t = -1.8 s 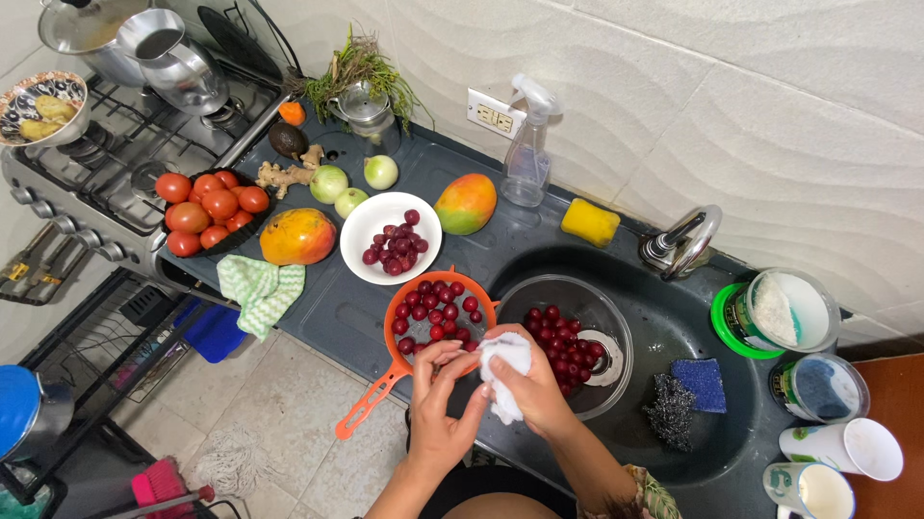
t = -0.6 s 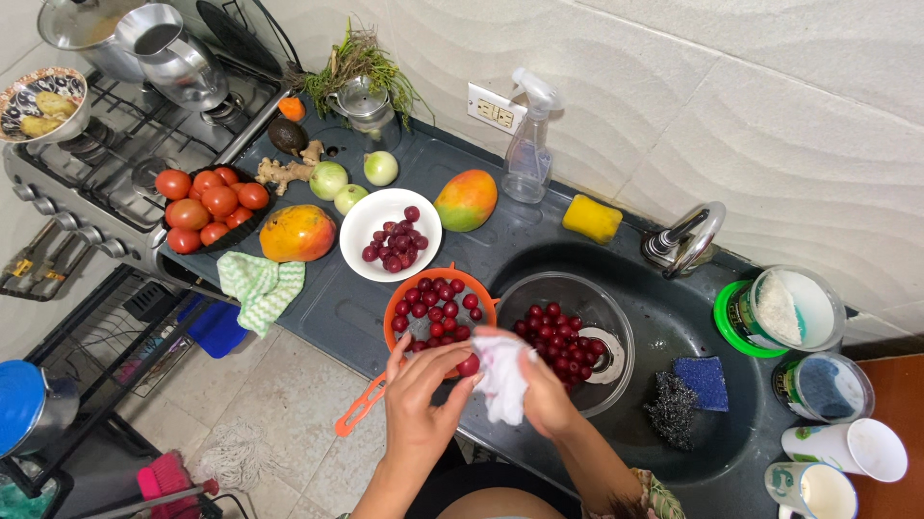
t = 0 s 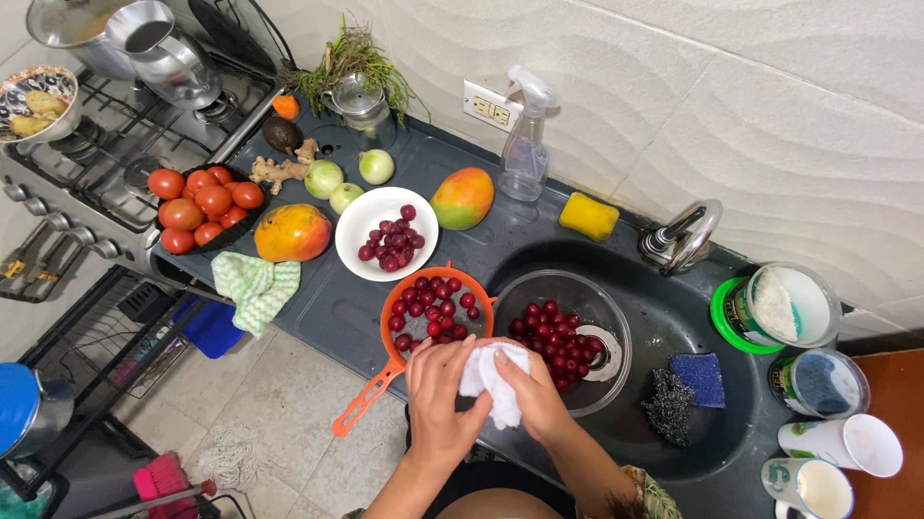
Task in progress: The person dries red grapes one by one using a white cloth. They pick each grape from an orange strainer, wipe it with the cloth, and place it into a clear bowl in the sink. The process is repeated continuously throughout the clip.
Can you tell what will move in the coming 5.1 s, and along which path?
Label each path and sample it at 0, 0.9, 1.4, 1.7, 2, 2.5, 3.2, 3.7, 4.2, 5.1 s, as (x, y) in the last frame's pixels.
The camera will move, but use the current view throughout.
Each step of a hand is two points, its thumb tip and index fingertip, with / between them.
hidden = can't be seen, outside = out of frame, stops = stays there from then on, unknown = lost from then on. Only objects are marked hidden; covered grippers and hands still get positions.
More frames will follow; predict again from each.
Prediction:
white cloth: (494, 381) (575, 354) (616, 347) (606, 347) (555, 356) (525, 343) (494, 362) (503, 376) (492, 386) (498, 387)
red grape: (486, 350) (508, 334) (539, 334) hidden hidden hidden hidden hidden hidden hidden
red grape: hidden hidden hidden hidden hidden (438, 350) (467, 357) (497, 364) (482, 363) (477, 364)
left hand: (486, 380)/(471, 339) (513, 345)/(510, 305) (538, 342)/(550, 309) (546, 350)/(552, 315) (519, 355)/(522, 339) (442, 360)/(434, 344) (485, 357)/(477, 320) (501, 370)/(495, 345) (477, 358)/(473, 331) (481, 369)/(492, 348)
right hand: (494, 354)/(474, 349) (572, 329)/(572, 322) (623, 324)/(619, 324) (609, 325)/(613, 318) (559, 338)/(556, 325) (565, 311)/(528, 306) (480, 357)/(481, 328) (515, 334)/(483, 337) (498, 348)/(475, 346) (479, 376)/(479, 358)

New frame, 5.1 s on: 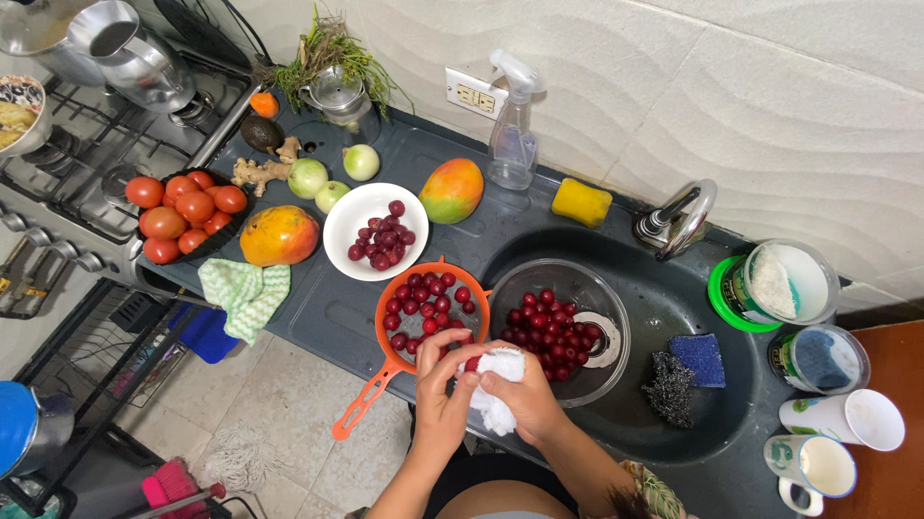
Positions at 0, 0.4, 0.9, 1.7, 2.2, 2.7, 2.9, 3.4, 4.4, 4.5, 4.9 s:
white cloth: (497, 386) (496, 390) (499, 381) (513, 387) (516, 390) (517, 377) (533, 370) (600, 343) (563, 360) (549, 359) (525, 343)
red grape: (474, 365) (478, 368) (472, 362) (510, 381) (509, 381) (507, 337) (496, 315) (529, 345) hidden hidden hidden
left hand: (477, 372)/(488, 349) (483, 378)/(487, 353) (461, 363)/(474, 344) (526, 406)/(505, 353) (526, 393)/(513, 365) (511, 345)/(509, 326) (499, 322)/(498, 307) (532, 356)/(537, 322) (543, 379)/(544, 371) (515, 346)/(518, 336) (452, 314)/(431, 305)
right hand: (477, 376)/(476, 357) (488, 365)/(480, 360) (498, 350)/(489, 349) (519, 339)/(499, 357) (534, 334)/(498, 347) (542, 337)/(498, 331) (567, 329)/(517, 320) (646, 314)/(600, 303) (561, 346)/(563, 333) (556, 347)/(553, 336) (539, 333)/(516, 307)

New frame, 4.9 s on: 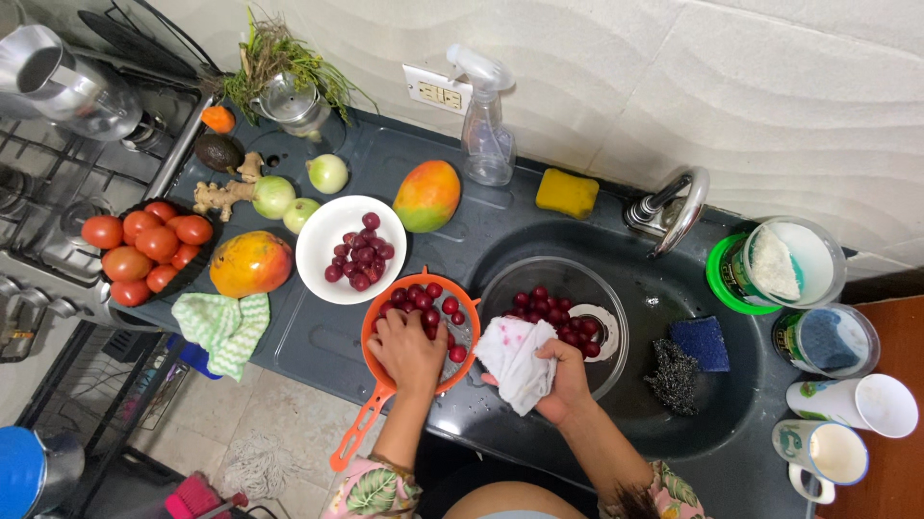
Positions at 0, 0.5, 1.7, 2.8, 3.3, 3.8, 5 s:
white cloth: (517, 360) (502, 342) (486, 393) (492, 404) (510, 396) (530, 370) (548, 345)
red grape: hidden (470, 346) (467, 385) (473, 394) (496, 387) (514, 360) hidden
left hand: (442, 325)/(420, 317) (481, 354)/(472, 333) (472, 398)/(463, 377) (488, 403)/(446, 371) (500, 400)/(490, 378) (521, 372)/(516, 349) (469, 342)/(472, 331)
right hand: (530, 351)/(506, 320) (502, 364)/(494, 296) (510, 357)/(464, 341) (509, 377)/(469, 351) (504, 360)/(483, 364) (521, 338)/(523, 357) (540, 343)/(545, 313)

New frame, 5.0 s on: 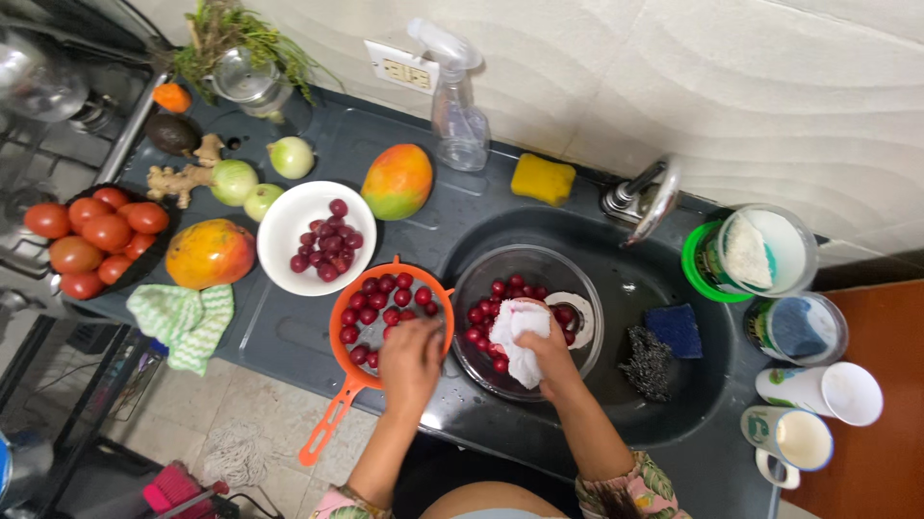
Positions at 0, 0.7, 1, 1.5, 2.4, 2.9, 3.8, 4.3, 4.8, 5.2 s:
white cloth: (520, 337) (487, 343) (485, 334) (460, 381) (468, 391) (473, 407) (446, 400) (491, 361) (530, 347) (511, 343)
red grape: hidden hidden (441, 332) hidden hidden (459, 407) (432, 393) (459, 375) hidden hidden
left hand: (439, 336)/(442, 324) (403, 305)/(391, 299) (438, 343)/(436, 326) (453, 399)/(432, 362) (468, 437)/(428, 379) (470, 429)/(455, 398) (415, 377)/(446, 363) (460, 376)/(464, 371) (494, 372)/(490, 352) (463, 342)/(459, 334)
right hand: (511, 337)/(517, 304) (484, 350)/(480, 303) (479, 346)/(487, 284) (452, 348)/(449, 355) (455, 372)/(439, 366) (473, 347)/(442, 383) (428, 415)/(421, 372) (492, 345)/(485, 334) (541, 319)/(530, 312) (519, 317)/(512, 306)

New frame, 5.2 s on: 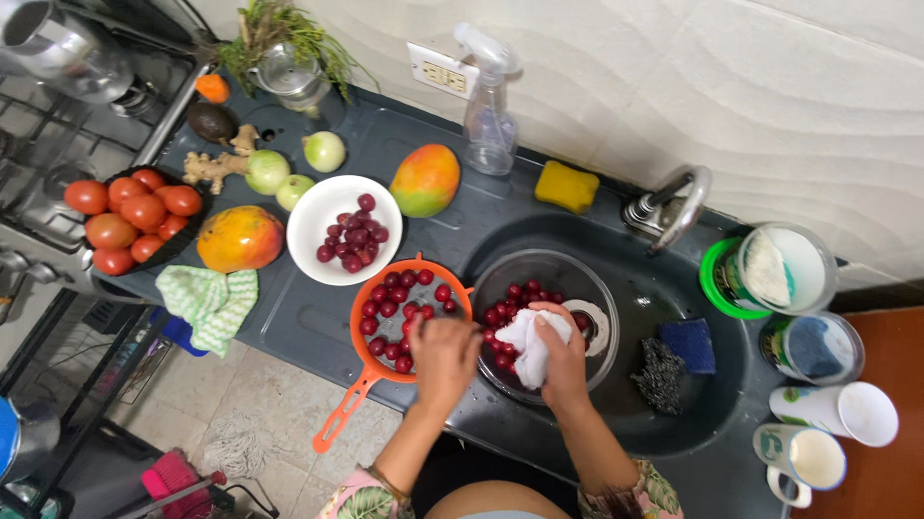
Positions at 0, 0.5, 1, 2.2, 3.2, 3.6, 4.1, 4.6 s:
white cloth: (530, 342) (504, 342) (522, 324) (499, 379) (490, 401) (499, 395) (561, 364) (557, 358)
red grape: hidden hidden (447, 303) hidden (467, 386) (463, 384) (500, 364) hidden
left hand: (481, 339)/(477, 331) (434, 307)/(438, 283) (453, 313)/(446, 292) (486, 422)/(468, 372) (477, 402)/(471, 376) (455, 383)/(477, 369) (508, 380)/(506, 351) (521, 372)/(523, 355)
right hand: (539, 317)/(532, 306) (516, 326)/(509, 306) (529, 343)/(540, 296) (482, 382)/(488, 333) (482, 388)/(465, 363) (481, 375)/(476, 361) (557, 330)/(553, 321) (544, 335)/(555, 312)

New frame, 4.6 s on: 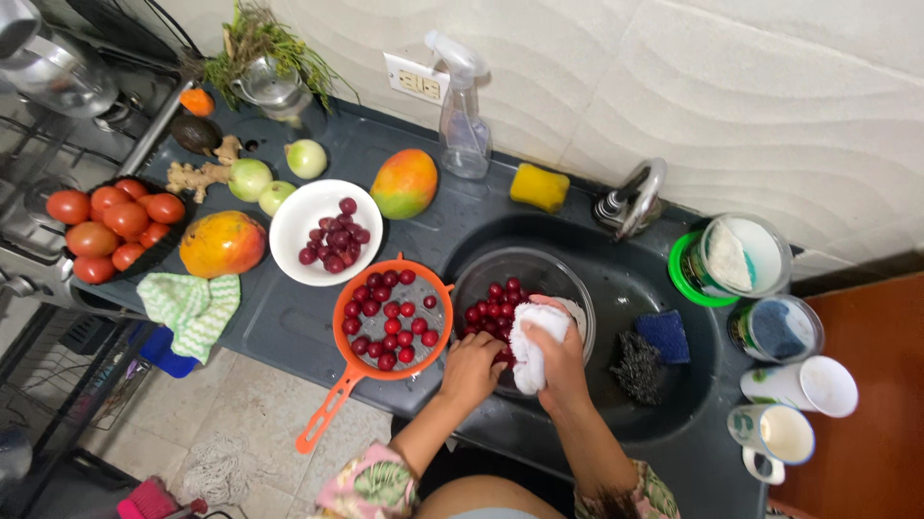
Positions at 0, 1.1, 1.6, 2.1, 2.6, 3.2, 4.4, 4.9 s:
white cloth: (534, 343) (494, 311) (464, 353) (462, 370) (480, 383) (465, 396) (527, 353) (570, 338)
red grape: hidden (417, 293) hidden hidden hidden (442, 379) (465, 344) hidden
left hand: (503, 365)/(504, 350) (417, 302)/(415, 287) (450, 359)/(447, 321) (447, 399)/(428, 352) (460, 421)/(453, 385) (446, 396)/(443, 365) (466, 353)/(463, 330) (505, 367)/(513, 355)
right hand: (521, 321)/(531, 300) (490, 326)/(498, 283) (447, 342)/(449, 333) (443, 379)/(449, 329) (457, 366)/(461, 359) (454, 375)/(433, 351) (522, 324)/(525, 317) (572, 309)/(574, 304)

